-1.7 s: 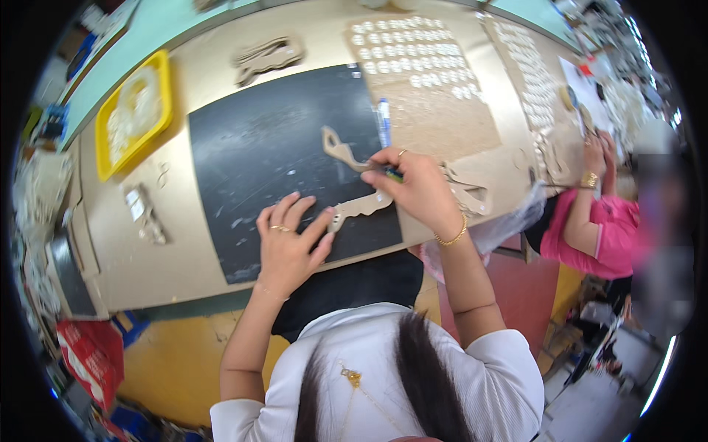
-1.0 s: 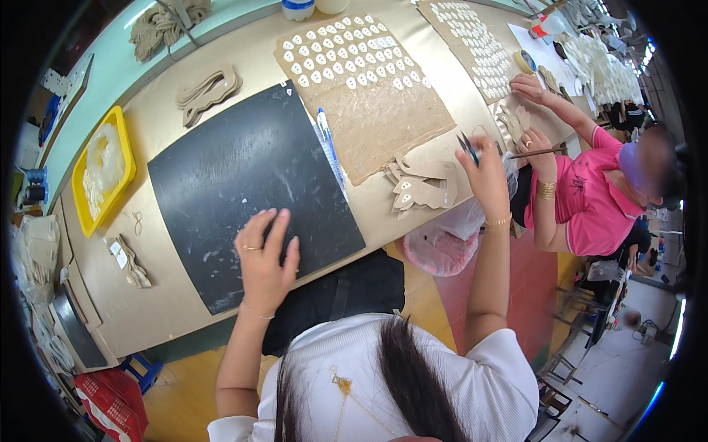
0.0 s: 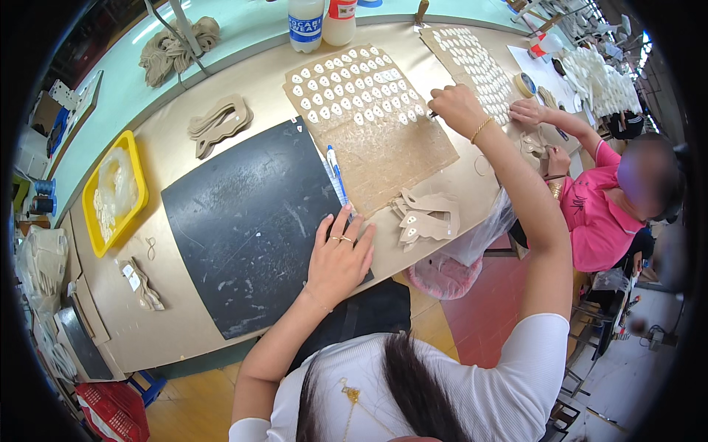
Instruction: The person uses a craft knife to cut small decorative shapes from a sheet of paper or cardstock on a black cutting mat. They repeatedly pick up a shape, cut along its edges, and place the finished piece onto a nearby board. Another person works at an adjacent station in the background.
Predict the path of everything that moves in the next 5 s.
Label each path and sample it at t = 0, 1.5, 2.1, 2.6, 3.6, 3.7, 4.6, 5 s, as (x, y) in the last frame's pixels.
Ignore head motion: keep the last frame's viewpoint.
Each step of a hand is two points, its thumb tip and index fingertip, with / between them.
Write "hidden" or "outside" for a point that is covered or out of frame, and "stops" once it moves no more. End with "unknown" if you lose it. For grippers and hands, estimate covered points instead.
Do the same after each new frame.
thread snips: (435, 113) (281, 164) (222, 123) (300, 208) (295, 224) (293, 226) (290, 225) (287, 223)
beige U-shaped cutout: (221, 123) (221, 123) (220, 125) (287, 199) (292, 208) (293, 208) (289, 202) (289, 201)
small white teardrop patch: (431, 116) (281, 249) stops
left hand: (368, 249)/(372, 227) (274, 255)/(256, 241) (261, 258)/(247, 239) (259, 269)/(245, 246) (283, 285)/(276, 260) (284, 283)/(276, 259) (282, 281)/(278, 251) (282, 278)/(275, 249)
right hand: (440, 109)/(440, 111) (273, 178)/(267, 158) (220, 132)/(223, 116) (282, 228)/(293, 217) (281, 241)/(295, 227) (281, 243)/(296, 227) (284, 239)/(300, 222) (283, 243)/(292, 220)

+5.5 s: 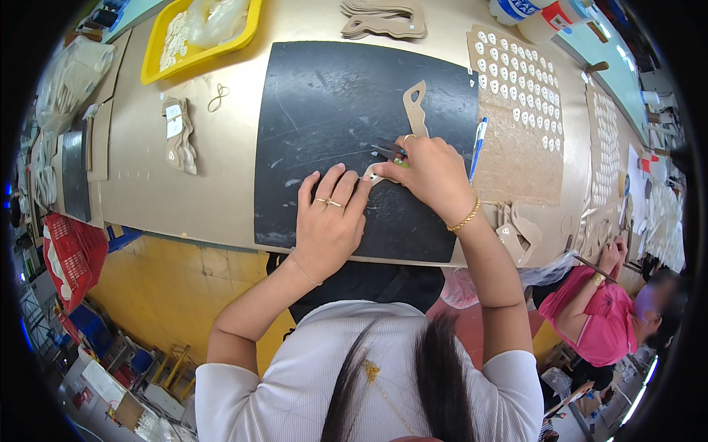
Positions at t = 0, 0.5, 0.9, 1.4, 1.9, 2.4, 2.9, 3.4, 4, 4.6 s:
thread snips: (392, 154) (383, 152) (383, 149) (402, 150) (419, 147) (446, 186) (535, 249) (551, 183) (542, 141) (543, 143)
beige U-shaped cutout: (416, 137) (414, 134) (414, 132) (414, 131) (412, 152) (430, 191) (519, 240) stops
small white teardrop patch: (373, 177) (369, 176) (367, 176) (365, 173) (362, 169) (434, 201) (489, 229) (492, 235) stops
small white teardrop patch: hidden hidden hidden hidden hidden hidden hidden (559, 146) (541, 140) (539, 140)
left hand: (351, 208)/(366, 179) (348, 209)/(364, 180) (347, 204)/(364, 174) (356, 198)/(371, 170) (352, 194)/(365, 175) (375, 233)/(393, 206) (390, 233)/(409, 200) (432, 232)/(455, 213) (451, 236)/(464, 215) (453, 236)/(466, 217)
right hand: (374, 171)/(405, 162) (367, 172)/(395, 156) (370, 170)/(396, 151) (390, 159)/(405, 144) (412, 155)/(423, 146) (435, 191)/(441, 186) (525, 240)/(519, 245) (548, 184)/(557, 179) (552, 144)/(548, 148) (541, 152)/(543, 143)

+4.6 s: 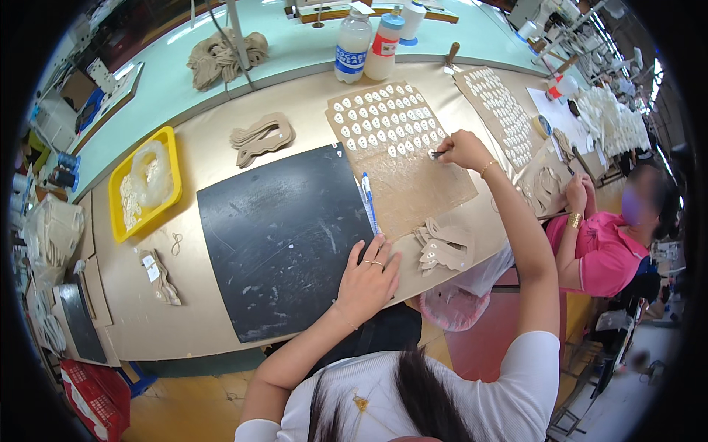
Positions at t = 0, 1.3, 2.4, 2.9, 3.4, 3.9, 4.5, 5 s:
thread snips: (440, 152) (328, 254) (268, 140) (316, 189) (319, 240) stops
beige U-shaped cutout: (263, 137) (263, 137) (258, 140) (293, 188) (312, 223) stops
small white teardrop patch: (433, 154) (314, 255) (290, 259) stops
left hand: (396, 276)/(398, 255) (304, 271)/(284, 254) (298, 260)/(289, 247) (285, 266)/(279, 248) (295, 288)/(290, 270) (299, 292)/(297, 269) stops
right hand: (442, 161)/(441, 152) (330, 262)/(331, 251) (265, 143)/(266, 135) (303, 205)/(307, 198) (304, 253)/(314, 245) stops

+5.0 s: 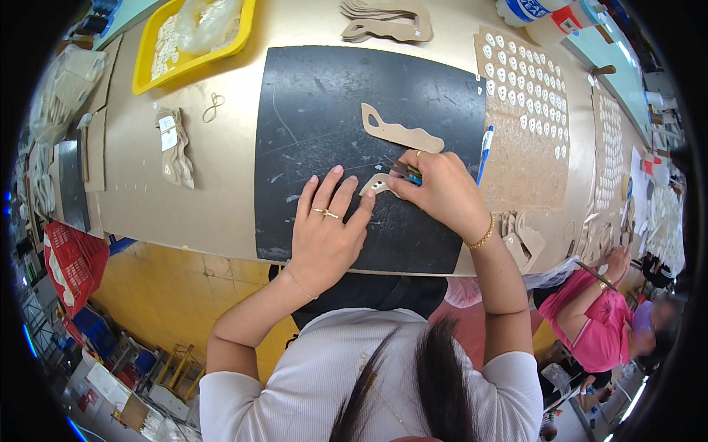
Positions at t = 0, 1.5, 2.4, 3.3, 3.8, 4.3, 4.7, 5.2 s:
thread snips: (407, 173) (397, 165) (469, 157) (430, 144) (456, 173) (476, 218) (512, 247) (540, 252)
beige U-shaped cutout: (413, 149) (408, 142) (419, 149) (409, 149) (426, 176) (448, 217) (497, 253) (519, 247)
small white teardrop patch: (377, 186) (376, 186) hidden (379, 182) (394, 208) (408, 233) (479, 263) (502, 247)
left hand: (356, 220)/(369, 194) (351, 222)/(365, 192) (352, 211)/(377, 184) (351, 192)/(370, 168) (360, 203)/(378, 187) (377, 234)/(393, 201) (362, 218)/(383, 195) (360, 215)/(384, 195)
right hand: (388, 183)/(401, 173) (378, 180)/(403, 164) (441, 148)/(457, 128) (402, 156)/(411, 113) (425, 179)/(443, 134) (451, 219)/(478, 182) (492, 237)/(515, 204) (529, 242)/(544, 228)

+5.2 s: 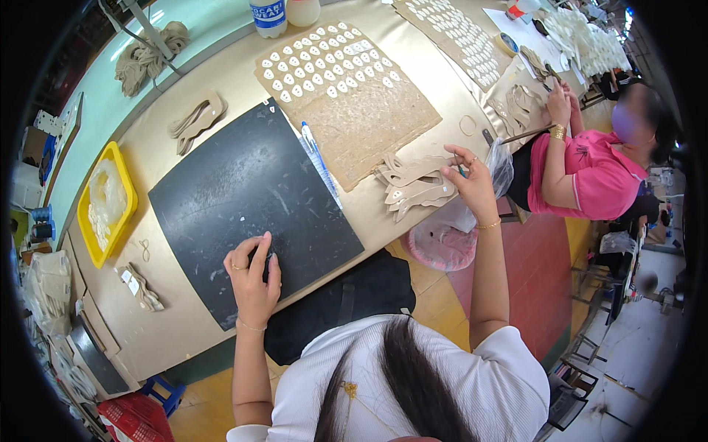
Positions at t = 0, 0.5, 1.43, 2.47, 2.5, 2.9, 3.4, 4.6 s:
thread snips: (459, 168) (411, 88) (401, 81) (263, 245) (268, 238) (213, 116) (210, 120) (266, 212)
beige U-shaped cutout: (199, 119) (199, 119) (199, 119) (199, 119) (199, 119) (195, 121) (200, 122) (248, 216)
small white teardrop patch: hidden (395, 77) (393, 85) (250, 242) stops
left hand: (270, 258)/(267, 234) (275, 258)/(273, 233) (360, 224)/(366, 196) (254, 244)/(231, 231) (255, 242)/(232, 229) (246, 243)/(227, 231) (246, 244)/(228, 232) (257, 270)/(248, 258)
right hand: (439, 170)/(445, 146) (416, 95)/(412, 86) (403, 86)/(401, 82) (265, 247)/(265, 232) (265, 246)/(264, 228) (210, 126)/(207, 112) (211, 128)/(206, 113) (255, 234)/(263, 217)

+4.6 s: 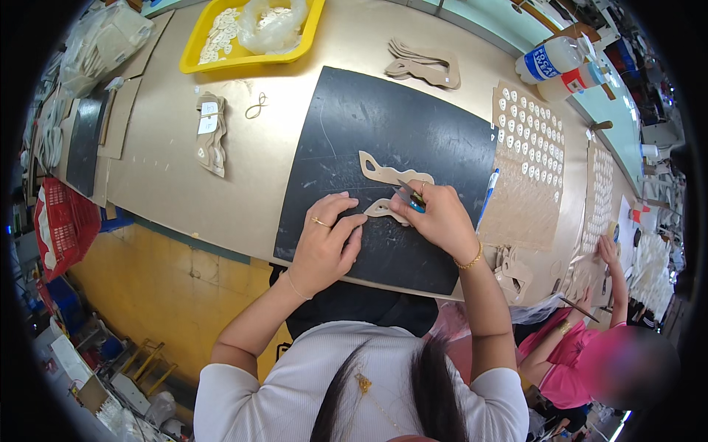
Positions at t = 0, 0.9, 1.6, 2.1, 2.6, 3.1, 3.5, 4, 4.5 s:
thread snips: (412, 198) (408, 199) (401, 204) (405, 199) (407, 194) (404, 193) (401, 189) (395, 187) (471, 178)
left hand: (357, 232)/(363, 217) (359, 238)/(374, 213) (365, 239)/(382, 212) (373, 237)/(381, 212) (365, 239)/(383, 211) (365, 232)/(379, 203) (363, 236)/(373, 211) (365, 235)/(374, 211) (364, 231)/(376, 204)
right hand: (389, 205)/(400, 195) (389, 201)/(404, 197) (394, 209)/(404, 196) (390, 209)/(401, 192) (392, 205)/(404, 197) (389, 203)/(406, 191) (387, 201)/(403, 188) (380, 203)/(403, 188) (444, 168)/(456, 166)

